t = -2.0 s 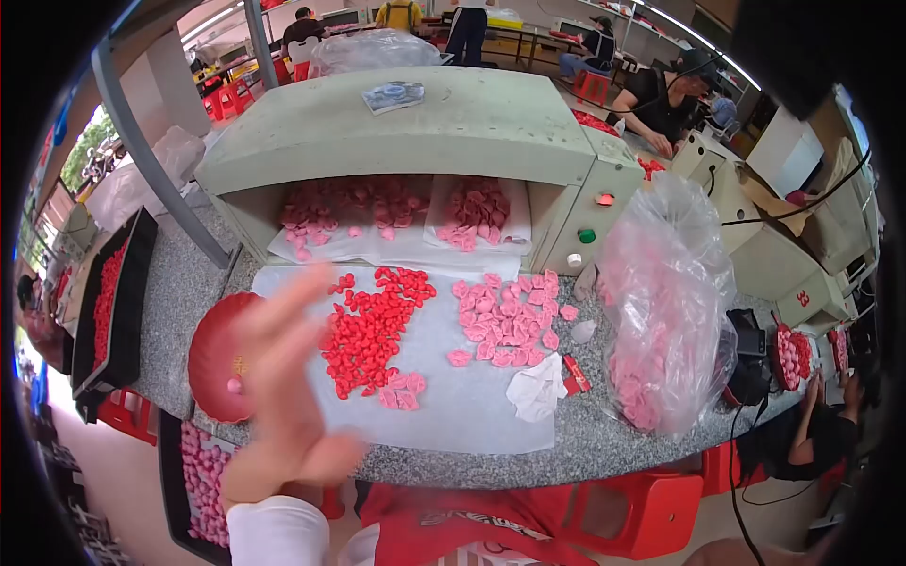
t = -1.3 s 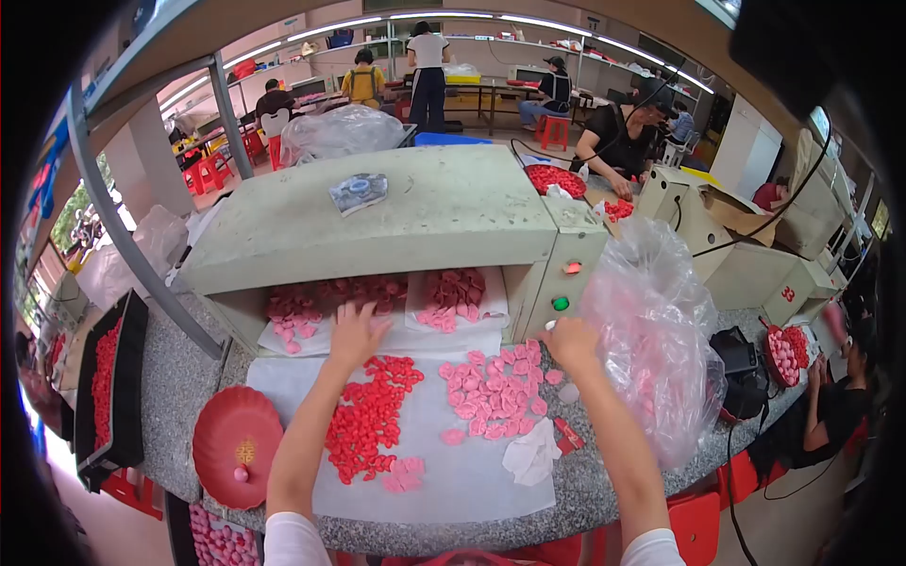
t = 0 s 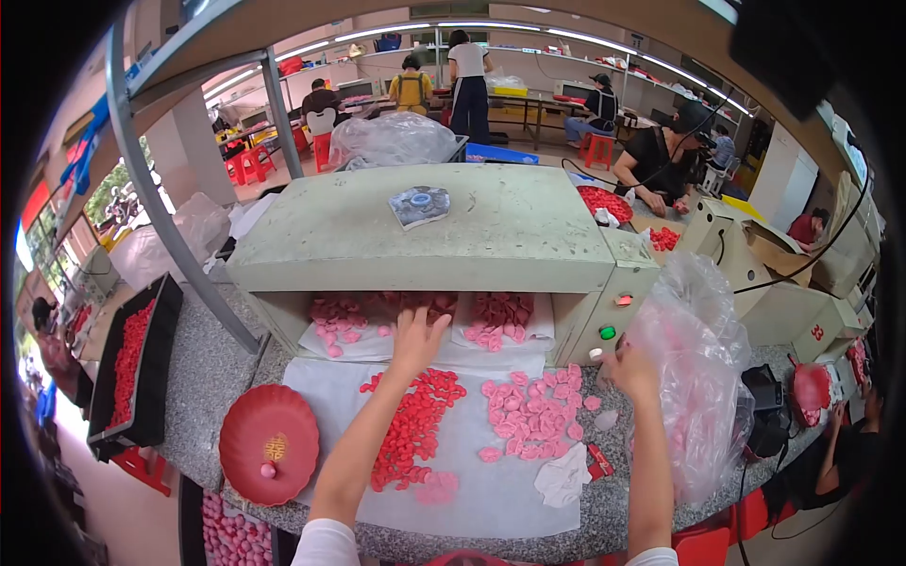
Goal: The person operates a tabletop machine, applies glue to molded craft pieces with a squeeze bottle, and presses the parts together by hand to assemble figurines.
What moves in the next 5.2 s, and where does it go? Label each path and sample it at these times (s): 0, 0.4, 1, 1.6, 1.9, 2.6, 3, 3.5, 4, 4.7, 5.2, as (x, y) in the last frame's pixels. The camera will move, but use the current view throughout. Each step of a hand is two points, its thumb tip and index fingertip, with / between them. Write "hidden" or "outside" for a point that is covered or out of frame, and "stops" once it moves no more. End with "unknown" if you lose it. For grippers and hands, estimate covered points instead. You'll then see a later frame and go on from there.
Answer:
black waist bag with device: (764, 408) (764, 408) (764, 408) (764, 408) (764, 408) (764, 408) (765, 418) (759, 521) outside outside outside
red scalloped bowl: hidden (752, 447) (752, 447) (752, 447) (752, 447) (752, 447) (753, 439) (758, 534) outside outside outside
red plastic stool: (701, 548) (701, 548) (701, 548) (701, 548) (701, 548) outside outside (674, 560) stops
right hand: (603, 358)/(613, 363) (581, 479)/(586, 464) unknown

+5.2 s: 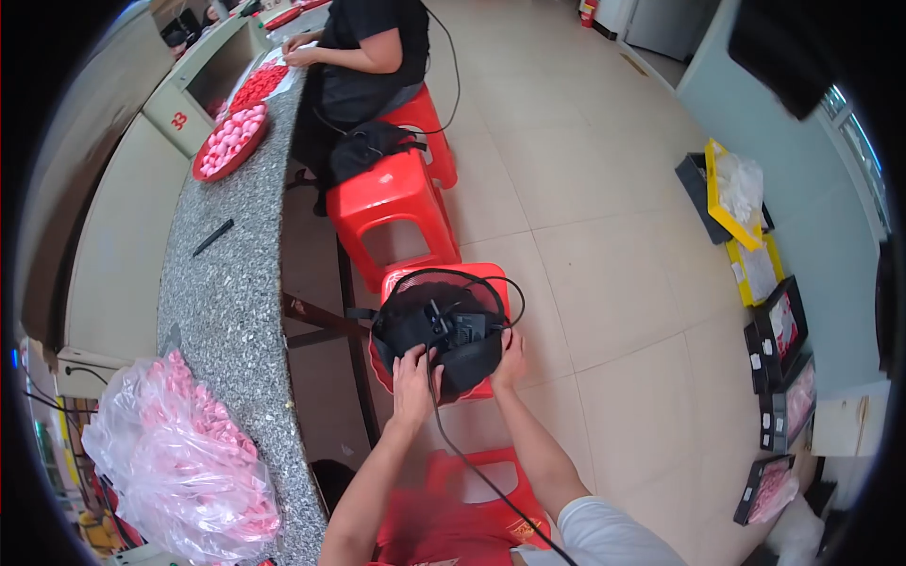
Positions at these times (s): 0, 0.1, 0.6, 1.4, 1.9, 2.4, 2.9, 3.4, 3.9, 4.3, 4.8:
black waist bag with device: (439, 335) (440, 336) (438, 343) (412, 367) (382, 380) (391, 402) (386, 458) (449, 397) (451, 359) (445, 349) (456, 405)
red scalloped bowl: (436, 362) (439, 365) (431, 377) (273, 429) (273, 429) (273, 429) (273, 429) (431, 414) (438, 391) (435, 382) (455, 436)
red plastic stool: (450, 290) (450, 290) (450, 290) (450, 290) (450, 290) (450, 290) (450, 290) (450, 290) (450, 290) (438, 297) (443, 341)
left hand: (436, 369)/(430, 350) (444, 368)/(436, 351) (448, 394)/(444, 389) (402, 378)/(379, 389) (386, 374)/(395, 382) (392, 371)/(395, 364) outside outside outside outside (431, 451)/(435, 449)
right hand: (508, 330)/(511, 328) (510, 331)/(512, 327) (514, 335)/(512, 335) (418, 296)/(431, 268) (412, 342)/(401, 338) (417, 383)/(408, 373) (546, 390)/(562, 376) (475, 416)/(470, 421) (503, 389)/(490, 394) (485, 382)/(461, 370) (495, 419)/(473, 413)

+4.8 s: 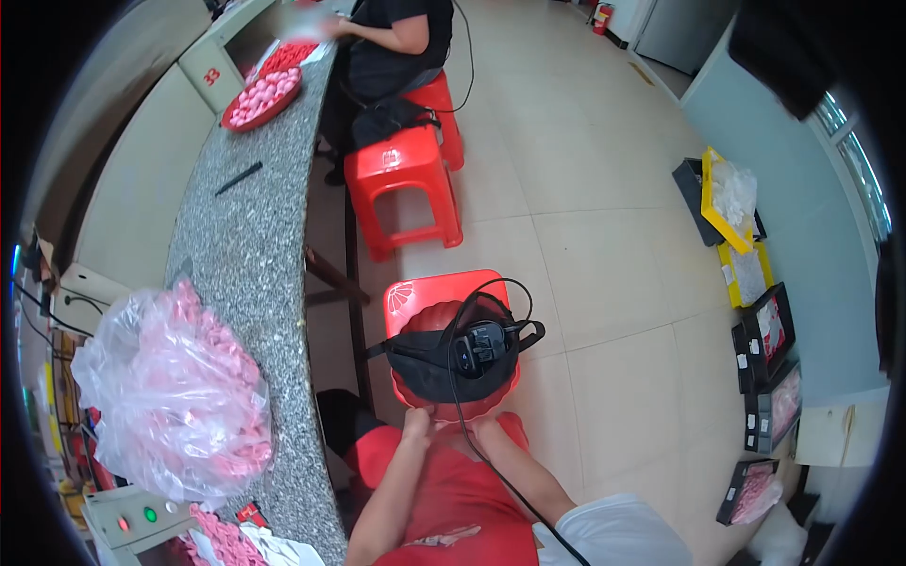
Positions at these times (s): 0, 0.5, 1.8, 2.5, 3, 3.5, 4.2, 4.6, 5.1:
black waist bag with device: (456, 355) (431, 352) stops
red plastic stool: (442, 308) (448, 326) stops
white glue squeeze bottle: hidden hidden (214, 506) (214, 506) (214, 506) (214, 506) (217, 508) (212, 510) (201, 492)
left hand: (429, 399)/(433, 398) (398, 366)/(381, 357) (348, 427)/(347, 411) unknown
right hand: (491, 376)/(470, 370) (512, 369)/(513, 366) (382, 528)/(366, 524) unknown

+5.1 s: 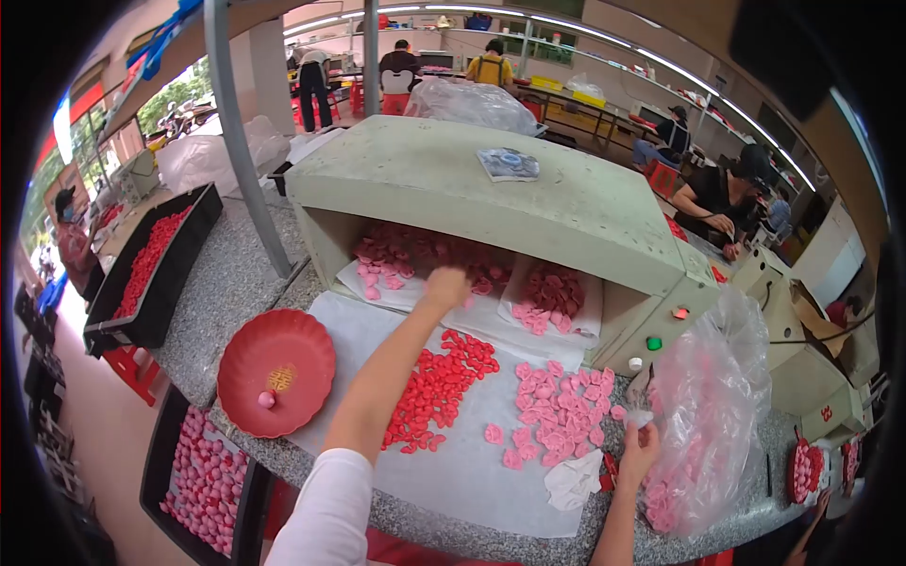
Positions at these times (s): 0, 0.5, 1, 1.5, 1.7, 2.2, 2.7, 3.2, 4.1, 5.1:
white glue squeeze bottle: (638, 417) (633, 420) hidden hidden hidden hidden (646, 428) (640, 425) hidden (583, 444)
stack of pink molded petals: hidden hidden hidden (449, 417) (457, 421) (452, 415) (494, 477) (526, 463) hidden (525, 429)
left hand: (471, 287)/(467, 283) (465, 276)/(461, 265) (468, 392)/(469, 399) (460, 431)/(471, 409) (463, 425)/(472, 407) (457, 423)/(457, 396) (481, 476)/(507, 459) (515, 455)/(534, 448) unknown
right hand: (634, 426)/(639, 421) (626, 427)/(635, 424) (616, 404)/(630, 394) (636, 368)/(640, 370) (637, 363)/(644, 361) (590, 469)/(603, 442) (636, 490)/(648, 483) (624, 432)/(648, 421) unknown

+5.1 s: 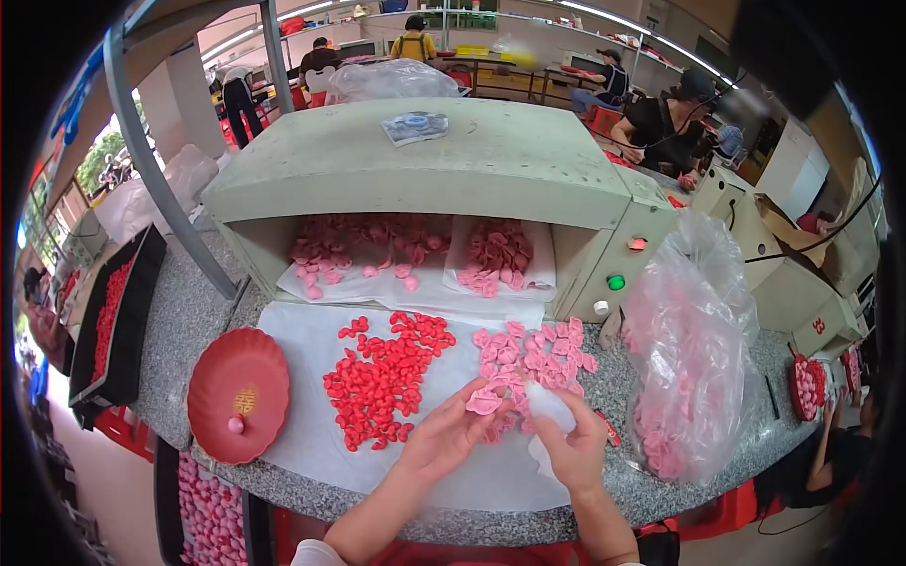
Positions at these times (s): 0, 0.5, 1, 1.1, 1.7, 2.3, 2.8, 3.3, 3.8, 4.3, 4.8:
white glue squeeze bottle: (549, 409) (550, 424) (533, 419) (534, 419) (548, 413) (541, 452) (534, 454) (534, 452) (543, 449) (537, 453) (535, 453)
stack of pink molded petals: (484, 402) (482, 410) (511, 432) (510, 428) (507, 422) (496, 413) stops
left hand: (458, 399)/(484, 381) (462, 393)/(488, 396) (497, 430)/(508, 411) (497, 429)/(505, 405) (491, 426)/(501, 402) (478, 412)/(498, 394) stops
right hand: (533, 423)/(544, 395) (539, 435)/(553, 400) (537, 423)/(537, 397) (538, 420)/(539, 397) (550, 417)/(551, 392) (518, 456)/(536, 435) (518, 457)/(531, 437) (513, 456)/(529, 435) (522, 451)/(533, 433) (517, 455)/(529, 438) (515, 455)/(527, 439)

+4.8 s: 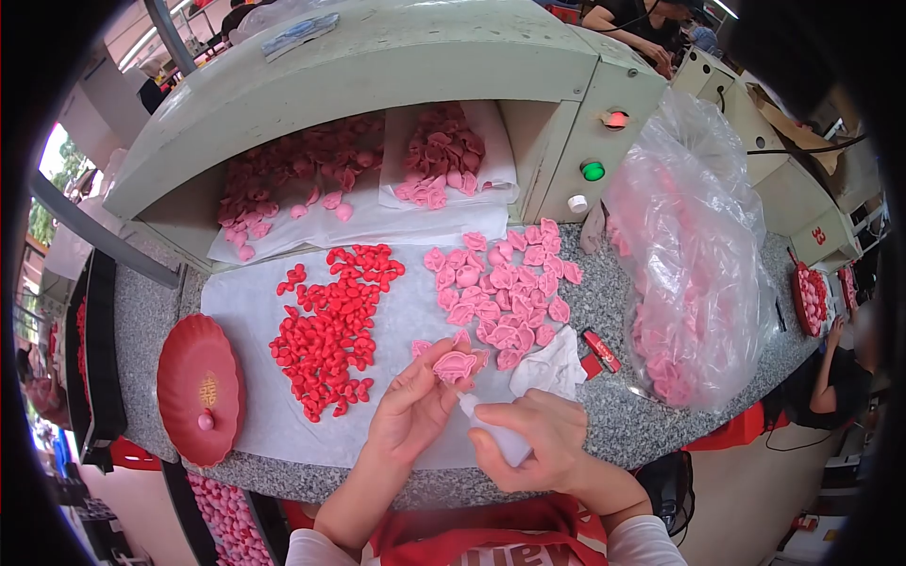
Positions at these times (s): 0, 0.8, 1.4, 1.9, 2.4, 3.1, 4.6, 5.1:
white glue squeeze bottle: (500, 433) (512, 424) (526, 417) (525, 419) (532, 418) (533, 415) hidden (513, 422)
right hand: (480, 426)/(489, 409) (493, 418)/(502, 398) (505, 408)/(515, 391) (503, 412)/(511, 394) (510, 410)/(521, 393) (511, 406)/(521, 390) unknown

